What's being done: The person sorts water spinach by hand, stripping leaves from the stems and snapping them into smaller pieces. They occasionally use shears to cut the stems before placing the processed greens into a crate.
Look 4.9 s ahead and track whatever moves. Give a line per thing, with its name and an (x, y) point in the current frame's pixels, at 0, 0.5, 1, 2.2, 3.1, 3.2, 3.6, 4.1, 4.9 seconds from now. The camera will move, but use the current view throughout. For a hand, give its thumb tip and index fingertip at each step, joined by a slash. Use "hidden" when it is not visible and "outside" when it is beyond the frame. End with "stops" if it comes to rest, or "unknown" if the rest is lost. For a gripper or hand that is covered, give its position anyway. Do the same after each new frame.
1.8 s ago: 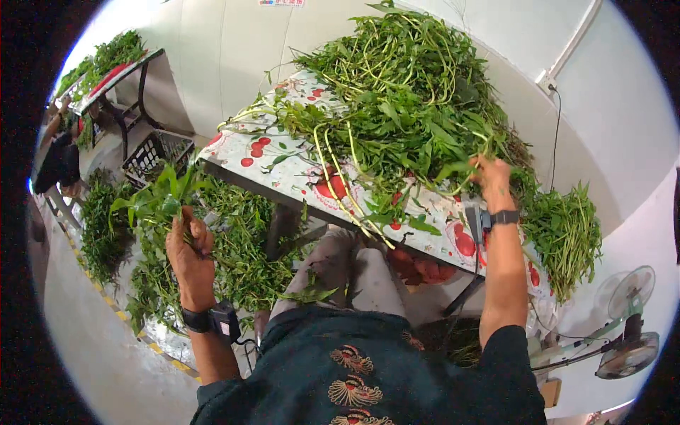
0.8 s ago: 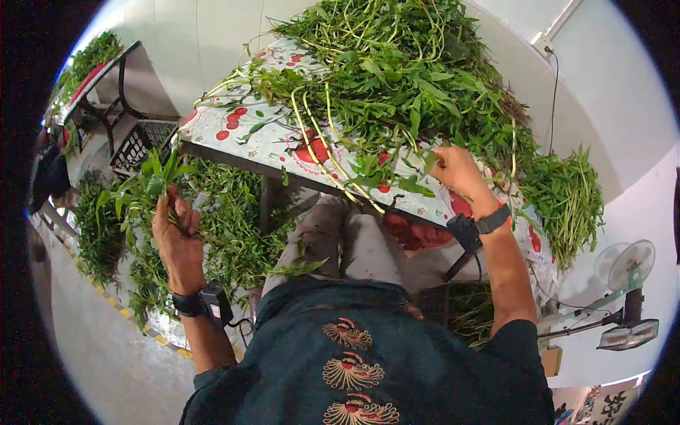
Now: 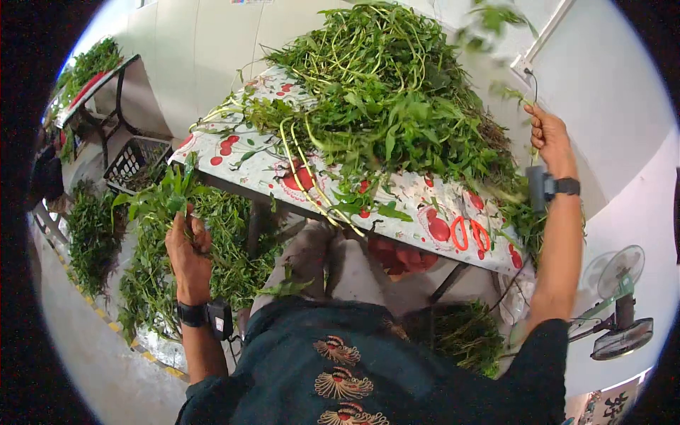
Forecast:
leafy bunch of water spinach: (173, 200) (160, 197) (136, 210) (118, 228) (127, 209) (132, 208) (163, 205) (148, 217) (146, 220)
long thick water spinach stalk: (521, 98) (477, 47) (183, 191) (159, 211) (162, 214) (168, 205) (195, 206) (190, 218) (198, 224)
left hand: (178, 211)/(190, 205) (168, 212)/(185, 219) (162, 203)/(176, 191) (140, 206)/(150, 200) (157, 205)/(166, 196) (169, 208)/(178, 197) (201, 212)/(209, 204) (163, 206)/(173, 198) (161, 206)/(173, 197)
right hand: (533, 104)/(526, 108) (498, 54)/(485, 56) (236, 196)/(230, 201) (253, 236)/(242, 214) (241, 245)/(231, 237) (238, 227)/(226, 212) (203, 208)/(197, 197) (221, 240)/(214, 247) (228, 256)/(230, 270)

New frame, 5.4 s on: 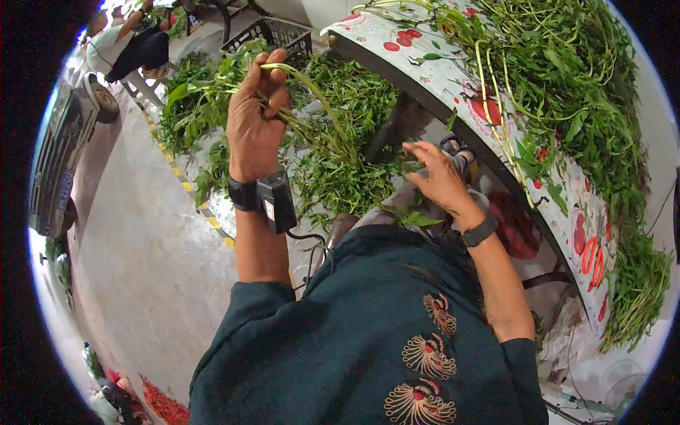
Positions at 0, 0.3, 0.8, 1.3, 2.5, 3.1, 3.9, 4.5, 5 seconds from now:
leafy bunch of water spinach: (228, 90) (247, 82) (239, 84) (233, 71) (247, 100) (248, 90) (248, 86) (247, 82) (253, 81)
long thick water spinach stalk: (311, 88) (321, 96) (328, 94) (285, 83) (316, 131) (307, 133) (312, 144) (319, 141) (333, 145)
left hand: (248, 66)/(264, 56) (264, 67)/(280, 59) (268, 67)/(288, 60) (256, 81)/(296, 61) (264, 76)/(282, 69) (250, 75)/(264, 67) unknown
right hand: (409, 170)/(406, 147) (375, 174)/(364, 165) (397, 175)/(393, 165) (407, 183)/(394, 167) (398, 185)/(390, 178) (428, 149)/(424, 146) (390, 173)/(391, 152) (381, 176)/(377, 163) (373, 168)/(366, 161)

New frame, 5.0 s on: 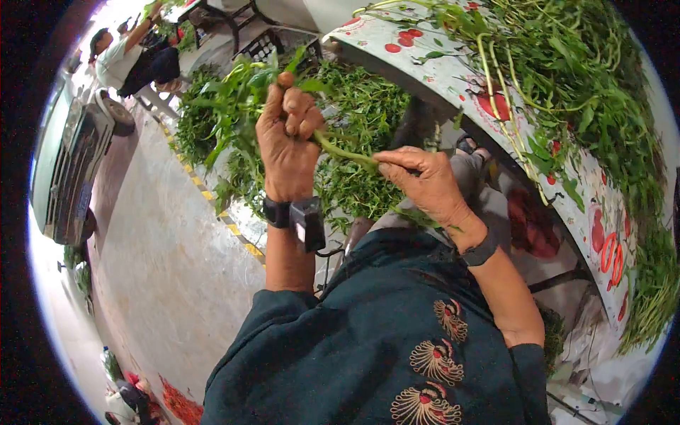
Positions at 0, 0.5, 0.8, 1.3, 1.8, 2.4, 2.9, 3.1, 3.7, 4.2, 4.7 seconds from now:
leafy bunch of water spinach: (255, 93) (276, 93) (271, 98) (269, 97) (274, 96) (243, 91) (247, 95) (246, 90) (248, 92) (251, 94) (273, 105)
long thick water spinach stalk: (338, 151) (324, 142) (324, 140) (323, 138) (327, 139) (331, 136) (330, 142) (331, 144) (327, 150) (321, 148) (353, 138)
orange-handled shears: (612, 255) (612, 255) (613, 252) (610, 256) (606, 266) (452, 215) (422, 192) (425, 188) (430, 185) (448, 193) (603, 208)
left hand: (266, 87)/(283, 78) (264, 86)/(276, 81) (253, 91)/(263, 90) (253, 92)/(264, 89) (258, 89)/(269, 85) (237, 87)/(252, 80) (244, 90)/(251, 88) (236, 92)/(249, 88) (238, 93)/(247, 90) (240, 92)/(248, 89) (273, 88)/(283, 81)
right hand: (380, 172)/(373, 164) (523, 225)/(529, 211) (614, 263)/(628, 251) (612, 276)/(621, 246) (607, 282)/(618, 249) (475, 202)/(423, 209) (432, 168)/(387, 189) (439, 162)/(393, 181) (440, 161)/(400, 175) (452, 174)/(417, 176) (600, 209)/(612, 187)

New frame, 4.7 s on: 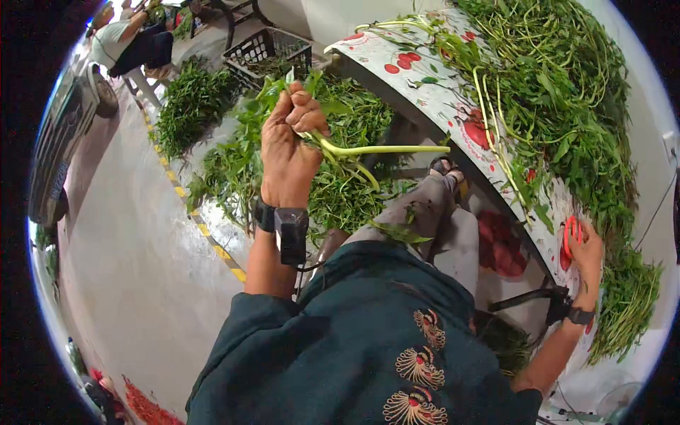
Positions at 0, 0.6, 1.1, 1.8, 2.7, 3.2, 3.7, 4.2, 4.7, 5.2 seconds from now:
leafy bunch of water spinach: (276, 108) (300, 117) (315, 123) (331, 127) (344, 126) (362, 128) (371, 132) (363, 122) (333, 118) (350, 118)
long thick water spinach stalk: (348, 151) (362, 134) (365, 152) (380, 161) (401, 156) (420, 150) hidden hidden hidden hidden
left hand: (279, 91)/(290, 86) (308, 94)/(335, 93) (326, 98)/(349, 96) (353, 111)/(376, 114) (384, 124)/(390, 126) (416, 170)/(415, 159) (420, 187)/(423, 153) (395, 143)/(407, 148) (341, 111)/(356, 127) (343, 70)/(368, 64)
right hand: (568, 232)/(582, 212) (423, 186)/(423, 180) (405, 190)/(399, 185) (410, 183)/(386, 197) (413, 186)/(400, 195) (427, 181)/(419, 190) (422, 183)/(415, 184) (404, 195)/(396, 201) (384, 215)/(395, 214) (429, 220)/(435, 221)

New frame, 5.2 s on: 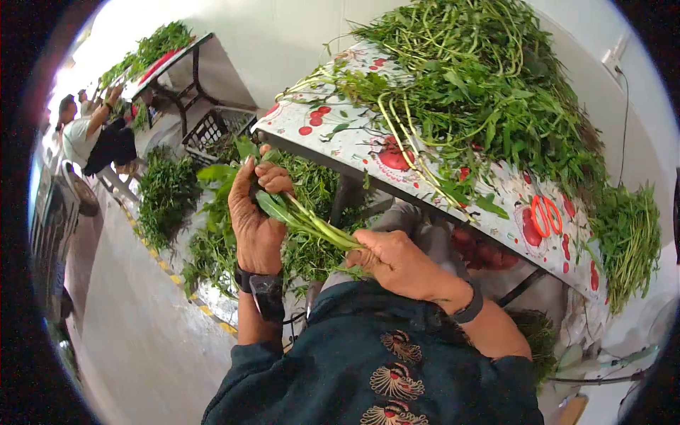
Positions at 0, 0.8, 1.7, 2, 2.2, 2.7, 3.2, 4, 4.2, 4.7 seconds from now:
leafy bunch of water spinach: (260, 197) hidden (577, 381) (596, 365) (541, 367) (534, 352) hidden hidden hidden hidden
bunch of pale long water spinach stems: (398, 136) (398, 136) (398, 136) (398, 136) (398, 136) (398, 136) (398, 136) (393, 120) (381, 108) (423, 132)
left hand: (247, 160)/(266, 145) (345, 108)/(335, 116) (342, 134)/(346, 144) (341, 141)/(350, 148) (324, 148)/(332, 157) (353, 175)/(363, 173) (414, 142)/(413, 133) (396, 121)/(378, 122) (393, 111)/(386, 120) (423, 142)/(424, 133)
right hand: (349, 256)/(361, 254) (649, 351)/(645, 344) (580, 393)/(579, 390) (584, 363)/(582, 360) (542, 350)/(541, 349) (522, 343)/(531, 336) (578, 335)/(579, 328) (567, 291)/(564, 285) (562, 287)/(559, 281) (518, 272)/(512, 269)

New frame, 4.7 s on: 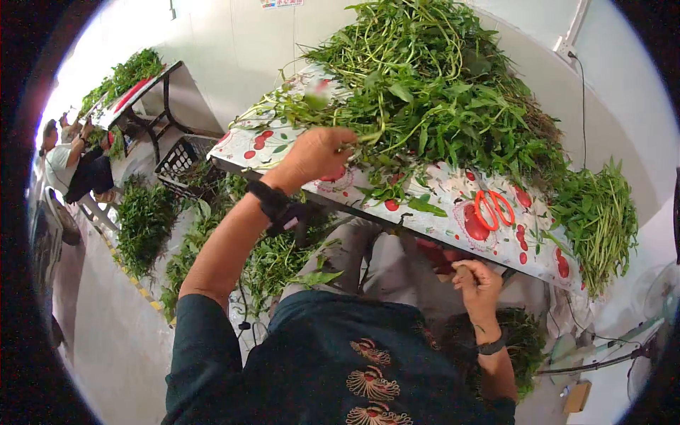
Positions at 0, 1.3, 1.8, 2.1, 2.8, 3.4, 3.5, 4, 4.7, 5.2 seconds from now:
bunch of pale long water spinach stems: (345, 143) (207, 122) (247, 179) (239, 174) (169, 102) (164, 81) (201, 85) (283, 168) (296, 182) (275, 124)
single leafy water spinach stalk: hidden hidden (298, 153) (303, 164) (230, 217) (222, 76) (269, 52) (311, 195) (312, 159) (367, 123)
left hand: (347, 153)/(349, 144) (208, 122)/(226, 124) (252, 184)/(261, 191) (239, 182)/(247, 200) (165, 110)/(186, 108) (165, 60)/(174, 53) (206, 73)/(210, 62) (290, 167)/(299, 163) (305, 193)/(313, 202) (281, 122)/(302, 120)
right hand: (461, 267)/(456, 265) (281, 175)/(282, 172) (264, 173)/(265, 151) (273, 186)/(274, 185) (257, 285)/(234, 282) (377, 64)/(380, 44) (404, 80)/(403, 67) (400, 135)/(400, 121) (305, 180)/(304, 180) (363, 117)/(358, 119)

